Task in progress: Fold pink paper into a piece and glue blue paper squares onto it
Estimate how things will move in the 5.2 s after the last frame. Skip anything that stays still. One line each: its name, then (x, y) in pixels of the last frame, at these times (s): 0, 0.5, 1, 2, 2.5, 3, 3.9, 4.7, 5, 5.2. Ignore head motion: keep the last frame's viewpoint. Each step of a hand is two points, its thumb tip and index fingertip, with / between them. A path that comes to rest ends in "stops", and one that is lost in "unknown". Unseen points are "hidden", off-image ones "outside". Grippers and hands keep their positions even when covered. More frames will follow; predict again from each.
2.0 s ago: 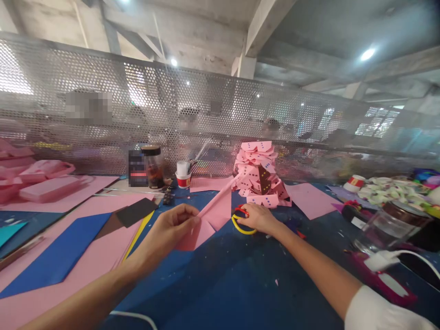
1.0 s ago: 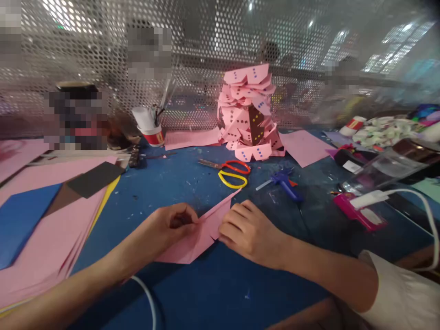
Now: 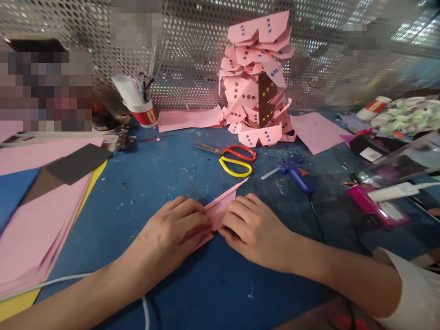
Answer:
left hand: (210, 229)/(212, 229) (207, 225)/(212, 225) (200, 219)/(208, 221) (189, 238)/(206, 227) (190, 238)/(209, 222) (191, 240)/(209, 224) (189, 241)/(208, 225) (192, 242)/(210, 227) (191, 242)/(210, 225) (192, 241)/(209, 224)

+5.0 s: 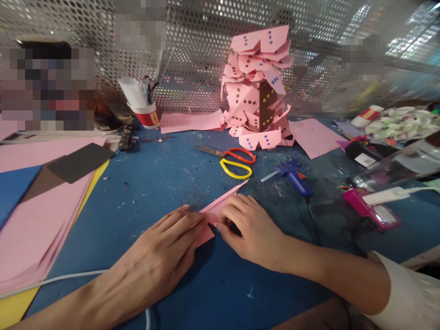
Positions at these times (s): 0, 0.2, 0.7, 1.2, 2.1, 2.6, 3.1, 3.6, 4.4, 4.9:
right hand: (220, 223)/(226, 228) (220, 223)/(225, 228) (220, 223)/(225, 227) (219, 223)/(226, 226) (219, 224)/(226, 228) (219, 223)/(227, 229) (219, 223)/(226, 228) (228, 219)/(216, 224) (228, 226)/(219, 233) (231, 228)/(220, 233)

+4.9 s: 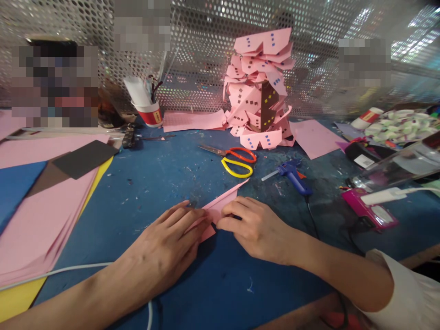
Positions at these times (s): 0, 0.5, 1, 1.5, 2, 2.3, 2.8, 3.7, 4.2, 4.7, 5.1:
left hand: (197, 236)/(214, 223) (198, 235)/(212, 224) (198, 235)/(212, 224) (198, 234)/(211, 225) (200, 234)/(212, 227) (198, 236)/(211, 228) (197, 236)/(211, 229) (196, 237)/(211, 228) (197, 237)/(210, 228) (200, 240)/(212, 228) (196, 236)/(206, 231)
right hand: (232, 225)/(221, 229) (234, 221)/(220, 224) (232, 223)/(218, 225) (226, 223)/(212, 222) (224, 222)/(212, 222) (230, 223)/(218, 226) (233, 225)/(224, 231) (232, 227)/(223, 232) (237, 225)/(224, 229) (238, 204)/(221, 194) (235, 206)/(229, 203)

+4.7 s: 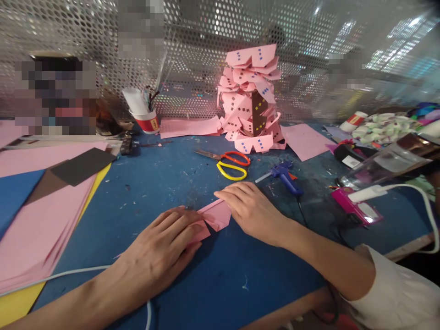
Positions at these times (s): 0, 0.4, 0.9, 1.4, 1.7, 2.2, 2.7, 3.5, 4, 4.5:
left hand: (196, 241)/(208, 229) (192, 237)/(202, 232) (190, 233)/(201, 229) (198, 235)/(201, 232) (200, 232)/(200, 231) (198, 234)/(202, 230) (197, 228)/(201, 229) (191, 219)/(198, 222) (193, 220)/(199, 222) (195, 225)/(201, 223)
right hand: (233, 206)/(216, 197) (230, 207)/(224, 205) (225, 218)/(216, 217) (226, 217)/(216, 216) (225, 217)/(215, 216) (225, 217)/(214, 216) (220, 218)/(210, 218) (211, 217)/(210, 218) (208, 218)/(208, 216) (207, 218)/(208, 216)

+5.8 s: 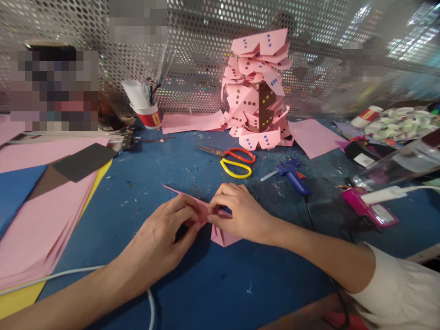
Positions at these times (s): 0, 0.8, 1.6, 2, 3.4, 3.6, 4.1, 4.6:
left hand: (199, 223)/(202, 227) (196, 225)/(195, 231) (195, 223)/(196, 230) (194, 229)/(203, 228) (193, 235)/(209, 224) stops
right hand: (210, 217)/(211, 215) (211, 217)/(213, 216) (211, 218)/(213, 215) (212, 219)/(212, 216) (218, 213)/(212, 212) stops

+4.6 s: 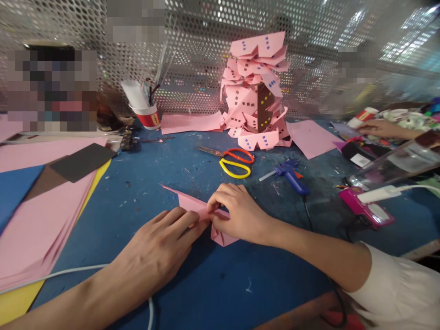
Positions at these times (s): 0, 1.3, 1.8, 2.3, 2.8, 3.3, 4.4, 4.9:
left hand: (192, 233)/(209, 223) (182, 236)/(202, 233) (184, 238)/(201, 235) (187, 244)/(202, 236) (186, 237)/(204, 232) (194, 228)/(199, 228) (193, 233)/(211, 230) (194, 235)/(213, 231)

